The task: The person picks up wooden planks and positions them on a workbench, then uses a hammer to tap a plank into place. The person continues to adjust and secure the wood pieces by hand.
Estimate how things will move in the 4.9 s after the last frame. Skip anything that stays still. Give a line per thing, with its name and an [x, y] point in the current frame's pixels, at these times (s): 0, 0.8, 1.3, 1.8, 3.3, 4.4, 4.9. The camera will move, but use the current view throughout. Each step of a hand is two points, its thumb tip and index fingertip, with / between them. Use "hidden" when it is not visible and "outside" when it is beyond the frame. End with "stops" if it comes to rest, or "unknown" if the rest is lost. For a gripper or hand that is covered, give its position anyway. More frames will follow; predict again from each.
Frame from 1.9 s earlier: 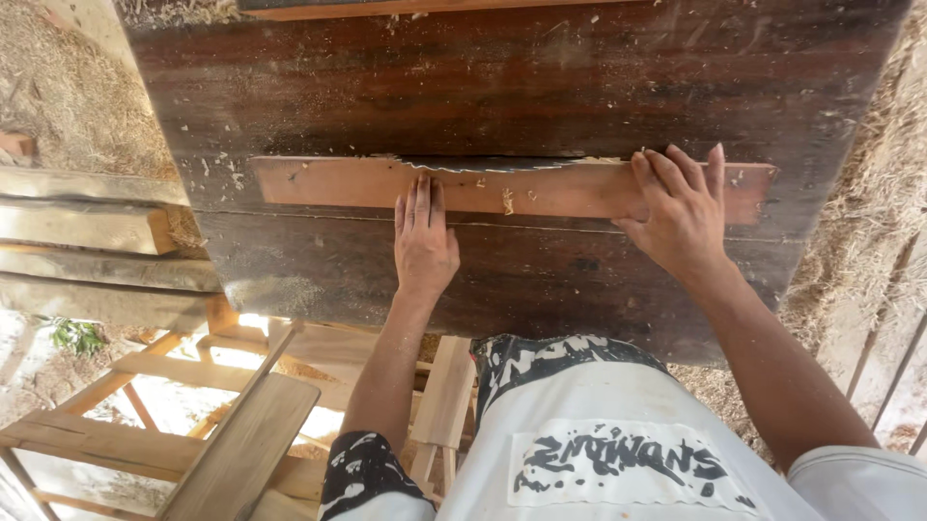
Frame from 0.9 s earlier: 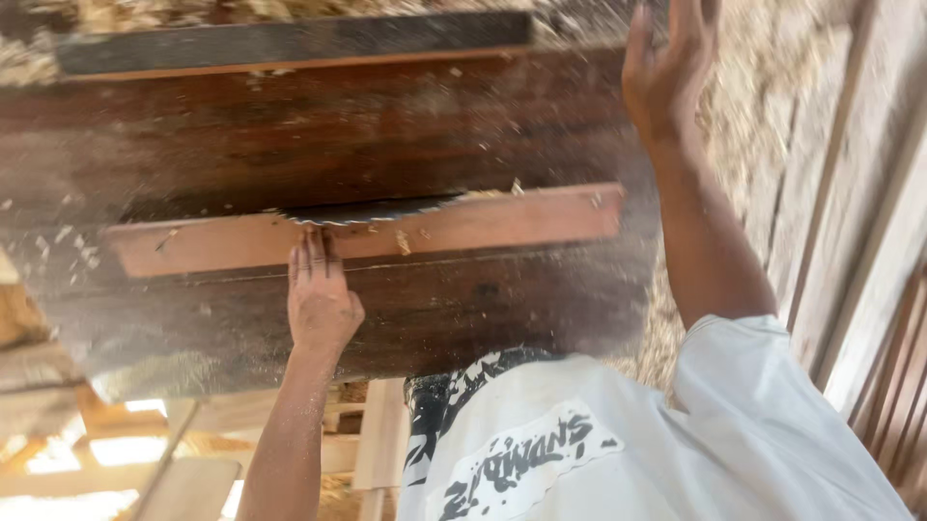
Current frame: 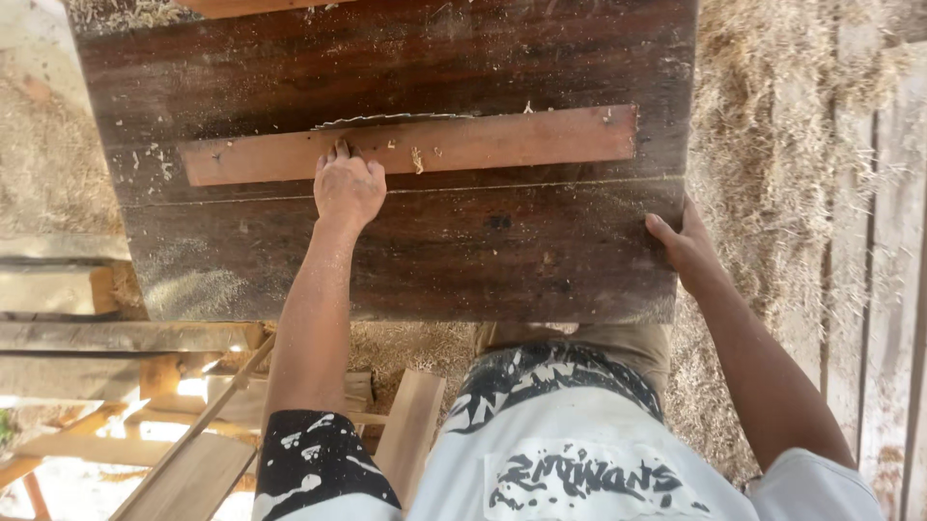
reddish wooden plank with nails: [413, 148] [369, 251] [332, 275] [308, 278] [429, 168] [461, 267] [474, 265]
left hand: [378, 149]/[352, 148] [329, 204]/[285, 202] [302, 205]/[268, 212] [282, 214]/[242, 214] [482, 198]/[502, 215] [472, 314]/[491, 281] [539, 313]/[561, 281]
right hand: [647, 218]/[670, 196] [622, 284]/[635, 217] [620, 291]/[633, 217] [611, 295]/[625, 223] [606, 232]/[582, 158] [725, 428]/[703, 322] [827, 392]/[715, 391]

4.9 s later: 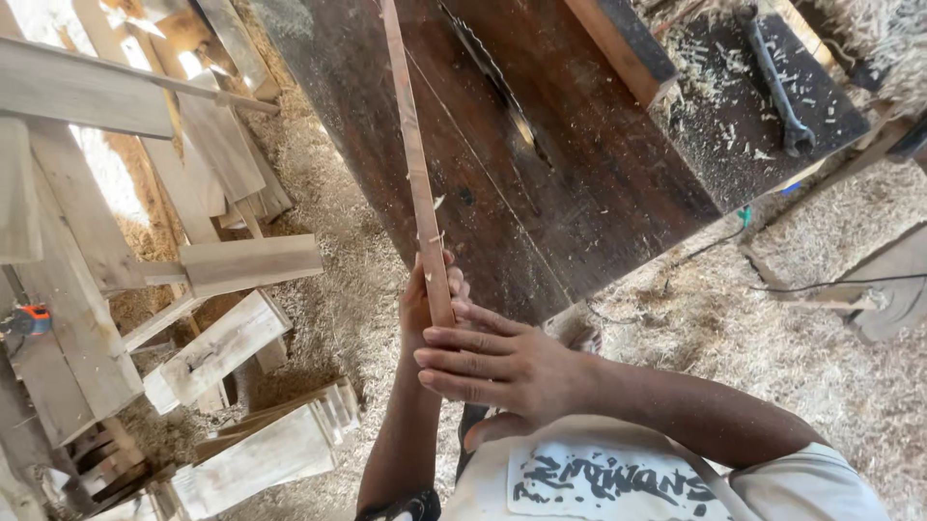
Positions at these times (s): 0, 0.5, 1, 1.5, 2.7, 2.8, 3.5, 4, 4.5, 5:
reddish wooden plank with nails: [417, 174] [441, 234] [461, 181] [475, 140] [477, 139] [477, 142] [458, 166] [457, 159] [453, 153] [464, 140]
left hand: [414, 258]/[446, 257] [438, 326]/[468, 331] [478, 257]/[497, 257] [494, 208]/[496, 220] [464, 128]/[455, 139] [465, 134]/[455, 144] [457, 142]/[448, 155] [450, 140]/[442, 152] [446, 139]/[437, 148] [445, 130]/[437, 139]
right hand: [466, 443]/[424, 371] [474, 221]/[473, 192] [521, 288]/[524, 259] [543, 317]/[582, 264] [556, 322]/[592, 273] [555, 323]/[593, 276] [549, 356]/[587, 313] [547, 339]/[585, 299] [544, 329]/[581, 291] [548, 313]/[582, 273]

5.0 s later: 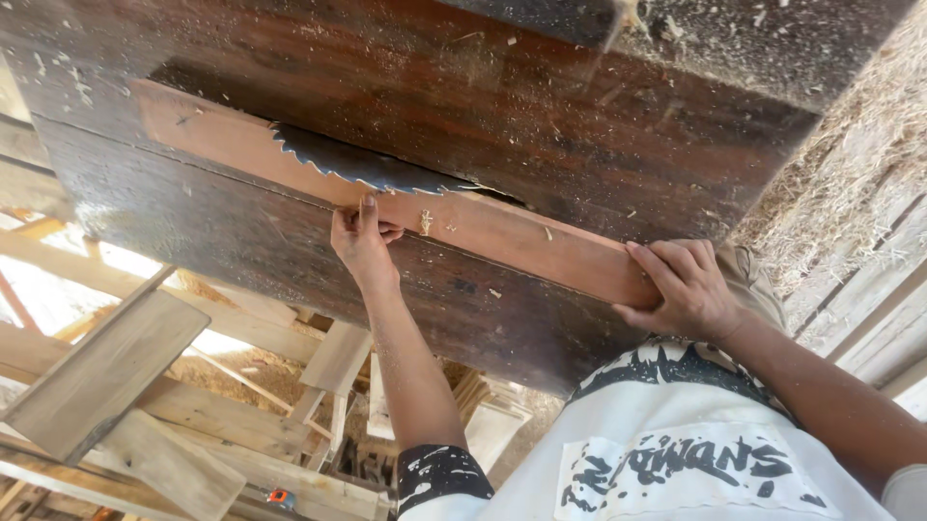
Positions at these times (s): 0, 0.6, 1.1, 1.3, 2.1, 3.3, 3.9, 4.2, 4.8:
reddish wooden plank with nails: [394, 203] [400, 195] [392, 214] [390, 219] [407, 190] [371, 151] [375, 149] [434, 172] [458, 192]
left hand: [367, 196]/[368, 207] [361, 184]/[365, 197] [359, 210]/[358, 218] [358, 218]/[356, 216] [374, 183]/[377, 189] [371, 148]/[374, 157] [461, 163]/[353, 155] [469, 170]/[369, 165] [463, 182]/[339, 173]
right hand: [623, 305]/[634, 247] [619, 293]/[634, 233] [617, 306]/[635, 258] [612, 313]/[631, 263] [629, 283]/[643, 228] [592, 247]/[571, 191] [578, 244]/[563, 178] [640, 106]/[624, 73] outside

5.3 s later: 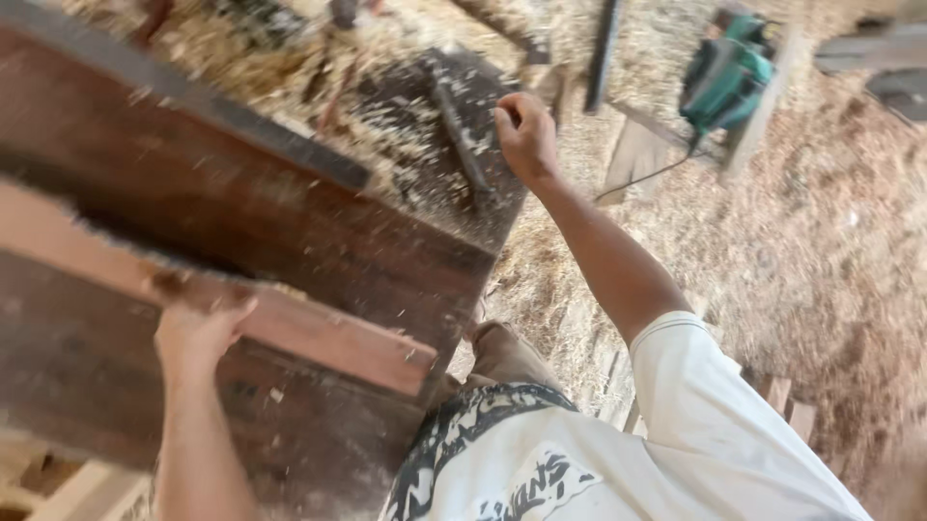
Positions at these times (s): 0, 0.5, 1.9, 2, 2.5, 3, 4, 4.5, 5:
reddish wooden plank with nails: [203, 289] [227, 298] [278, 290] [283, 286] [285, 290] [293, 291] [272, 294] [279, 297] [284, 298]
black claw hammer: [604, 46] [596, 96] [500, 351] [492, 358] [482, 357] [499, 380] [487, 369] [487, 408] [498, 400]
left hand: [257, 289]/[220, 289] [251, 303]/[146, 281] [273, 278]/[232, 283] [275, 280]/[248, 287] [270, 280]/[192, 269] [276, 278]/[222, 272] [266, 286]/[172, 274] stops
right hand: [501, 101]/[503, 105] [589, 90]/[590, 87] [501, 369]/[504, 359] [494, 376]/[499, 360] [498, 374]/[505, 362] [504, 383]/[511, 380] [491, 386]/[494, 367] [485, 394]/[492, 393] [494, 395]/[496, 390]

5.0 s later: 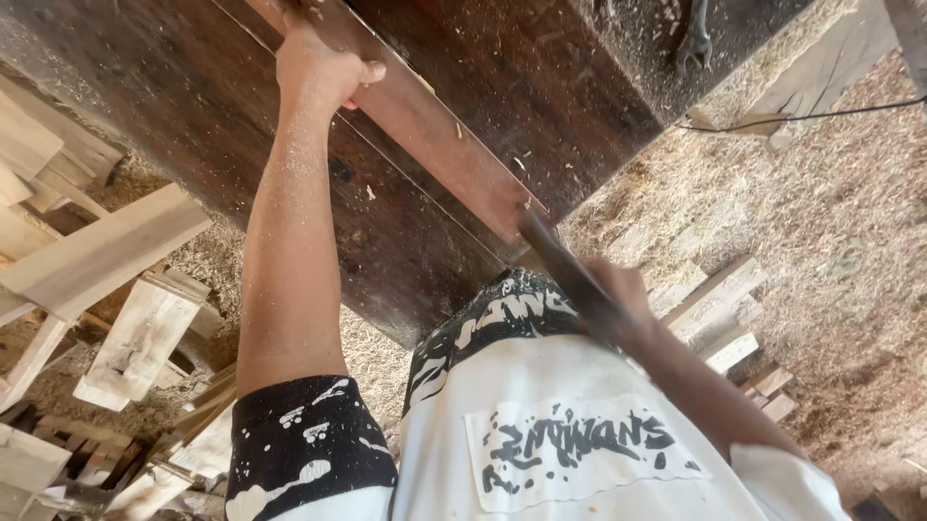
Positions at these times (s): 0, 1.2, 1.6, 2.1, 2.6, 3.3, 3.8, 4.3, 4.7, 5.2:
reddish wooden plank with nails: [388, 90] [369, 83] [360, 56] [320, 18] [330, 23] [326, 68] [329, 57] [325, 45] stops
black claw hammer: [582, 287] [566, 238] [553, 223] [549, 233] [527, 260] [571, 197] [572, 135] stops
left hand: [374, 67]/outside [368, 67]/outside [385, 52]/outside outside outside outside outside outside stops
right hand: [571, 281]/[574, 277] [551, 248]/[559, 240] [521, 217]/[541, 222] [519, 223]/[539, 230] [517, 241]/[531, 244] [559, 205]/[573, 208] [302, 27]/[319, 3] [368, 41]/[371, 34] [307, 4]/outside [363, 45]/[367, 27]

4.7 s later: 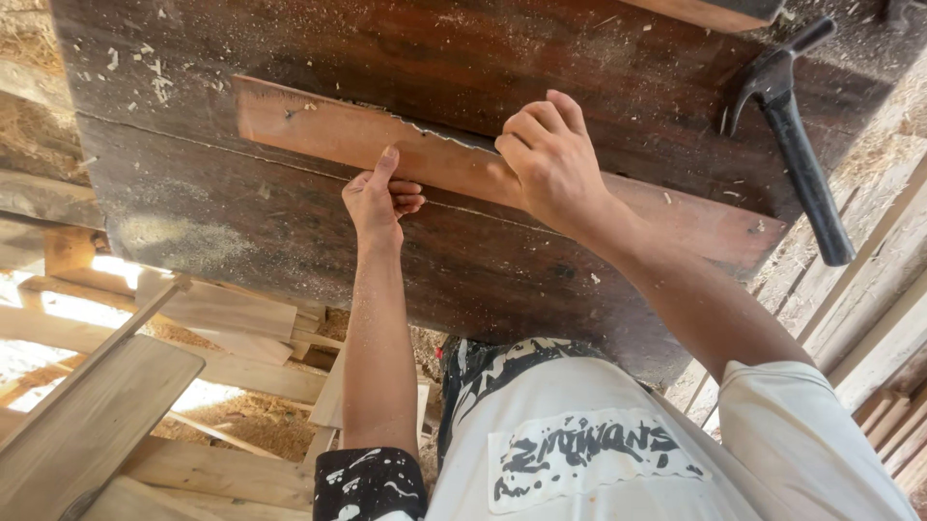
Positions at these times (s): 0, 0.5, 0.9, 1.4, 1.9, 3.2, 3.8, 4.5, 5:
reddish wooden plank with nails: [495, 174] [496, 176] [492, 175] [494, 176] [499, 183] [482, 154] stops
black claw hammer: [795, 148] [795, 148] [795, 148] [795, 148] [795, 148] [574, 230] [582, 240] [550, 206] [549, 214]
left hand: [389, 149]/[388, 181] [391, 150]/[396, 177] [391, 149]/[393, 181] [390, 151]/[393, 182] [385, 155]/[389, 178] [405, 138]/[348, 125] [409, 131]/[346, 111] [401, 134]/[346, 118] [408, 136]/[348, 122]
right hand: [499, 167]/[509, 148] [551, 171]/[550, 157] [519, 160]/[522, 163] [519, 172]/[530, 162] [661, 169]/[658, 154] [583, 255]/[591, 230] [586, 253]/[588, 235] [565, 223]/[573, 206] [567, 235]/[577, 218]

